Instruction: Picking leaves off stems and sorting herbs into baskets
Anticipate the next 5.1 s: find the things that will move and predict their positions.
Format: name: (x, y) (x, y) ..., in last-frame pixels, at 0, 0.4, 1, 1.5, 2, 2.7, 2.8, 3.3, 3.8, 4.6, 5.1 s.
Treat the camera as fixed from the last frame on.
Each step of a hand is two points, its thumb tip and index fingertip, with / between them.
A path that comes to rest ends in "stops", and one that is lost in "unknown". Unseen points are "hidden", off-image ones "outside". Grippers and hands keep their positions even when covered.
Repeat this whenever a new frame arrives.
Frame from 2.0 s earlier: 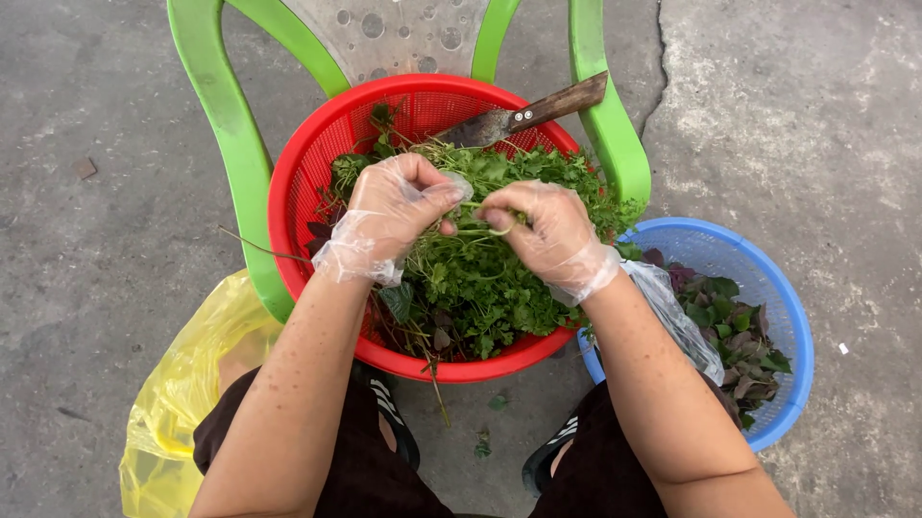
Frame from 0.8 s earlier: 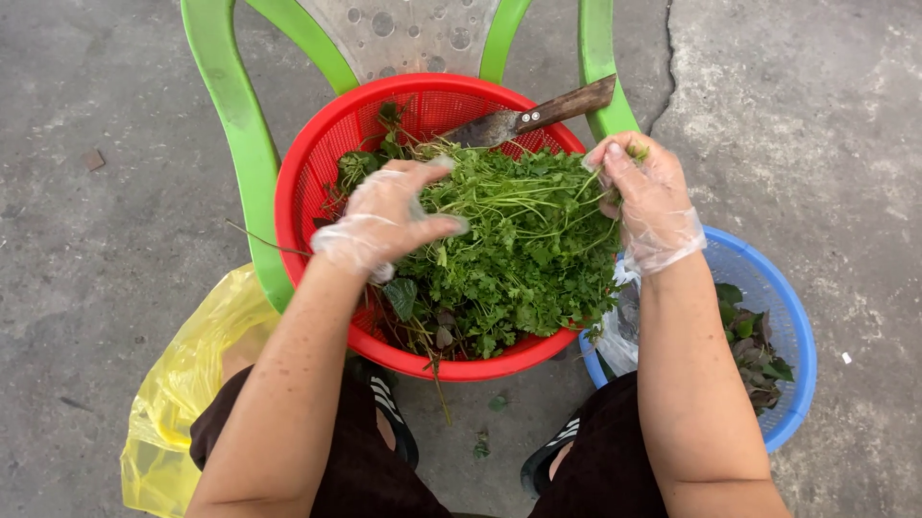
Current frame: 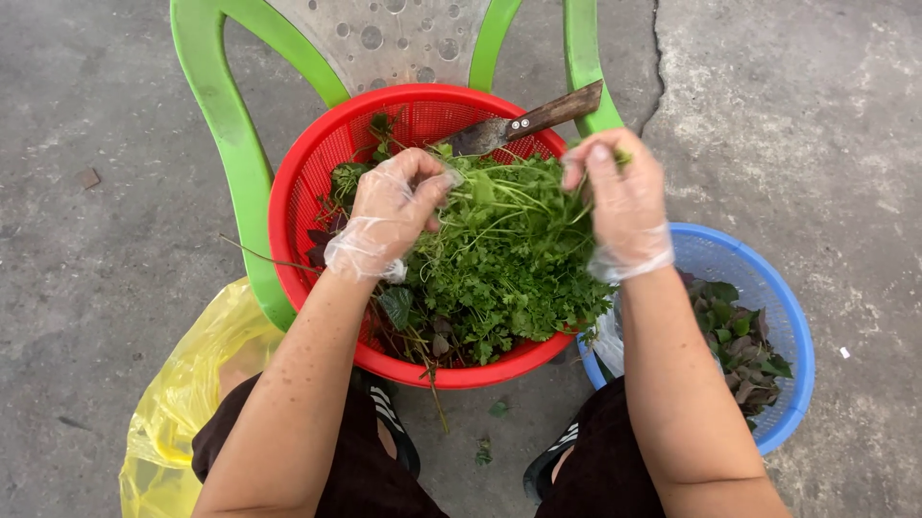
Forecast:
bunch of cilantro sprigs: (562, 213) (572, 197) (578, 198) (545, 218) (573, 198) (574, 224) (576, 223) (572, 221) (559, 223) (543, 233) (574, 218)
left hand: (446, 173)/(445, 183) (461, 193)/(459, 198) (470, 202)/(466, 213) (461, 183)/(454, 200) (457, 164)/(450, 181) (336, 97)/(355, 142) (309, 97)/(328, 120) (461, 207)/(457, 202) (476, 207)/(474, 211) (471, 190)/(468, 196) (418, 162)/(385, 148)
right hand: (590, 138)/(571, 160) (493, 201)/(492, 179) (507, 206)/(500, 207) (548, 170)/(534, 174) (495, 206)/(496, 216) (591, 153)/(581, 165) (590, 154)/(579, 167) (590, 143)/(576, 161) (559, 160)/(544, 168) (510, 213)/(509, 211) (573, 161)/(579, 158)

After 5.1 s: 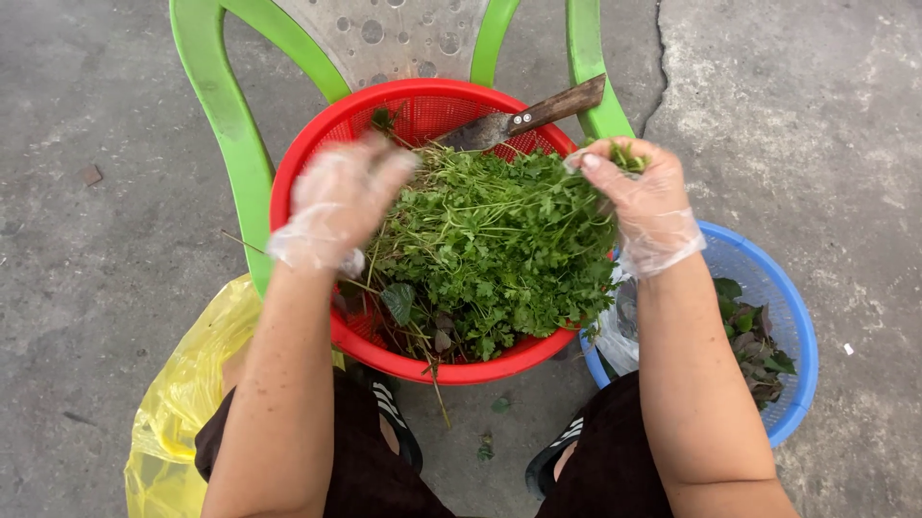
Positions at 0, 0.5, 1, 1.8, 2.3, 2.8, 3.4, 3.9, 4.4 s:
bunch of cilantro sprigs: (579, 216) (574, 201) (565, 205) (552, 221) (545, 223) (541, 227) (535, 228) (580, 226) (579, 221)
left hand: (421, 159)/(387, 145) (452, 150)/(448, 157) (477, 161)/(470, 171) (470, 191)/(466, 202) (465, 183)/(465, 192) (463, 186)/(463, 196) (477, 201)/(478, 204) (322, 180)/(319, 186) (481, 231)/(506, 198)
right hand: (578, 158)/(584, 155) (593, 144)/(585, 144) (498, 201)/(490, 199) (556, 161)/(547, 168) (509, 208)/(504, 196) (534, 177)/(526, 184) (507, 192)/(502, 194) (569, 168)/(569, 168) (579, 163)/(571, 170)

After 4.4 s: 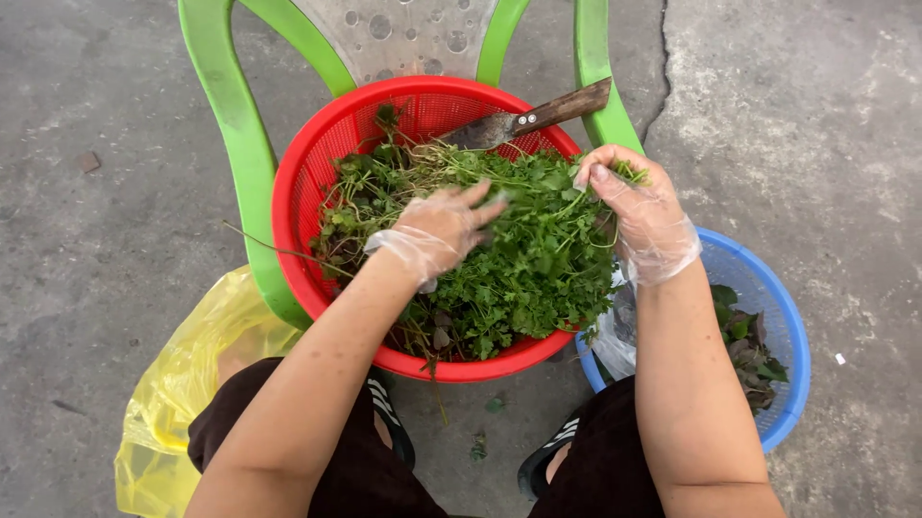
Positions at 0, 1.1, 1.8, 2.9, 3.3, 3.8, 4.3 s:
bunch of cilantro sprigs: (583, 223) (789, 203) (805, 217) (793, 246) (851, 259) (646, 305) (624, 316)
left hand: (484, 231)/(510, 199) (470, 224)/(435, 223) (560, 161)/(542, 167) (406, 166)/(373, 99) (439, 215)/(434, 159) (380, 233)/(380, 184) (370, 213)/(373, 172)
right hand: (585, 165)/(577, 173) (918, 154)/outside (891, 138)/(879, 147) (881, 183)/(868, 184) outside (671, 300)/(665, 290) (684, 296)/(683, 296)

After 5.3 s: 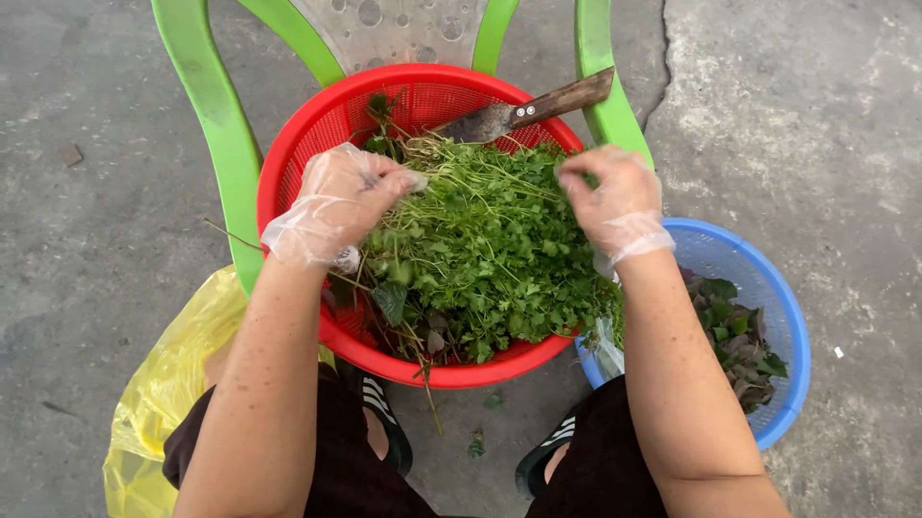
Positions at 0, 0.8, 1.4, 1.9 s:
small bunch of cilantro sprigs: (583, 216) (556, 220) (524, 215) (517, 218)
left hand: (403, 172)/(405, 181) (444, 182)/(429, 213) (452, 162)/(445, 188) (457, 192)/(442, 199)
right hand: (568, 177)/(562, 174) (469, 209)/(454, 195) (524, 163)/(507, 172) (486, 199)/(479, 199)

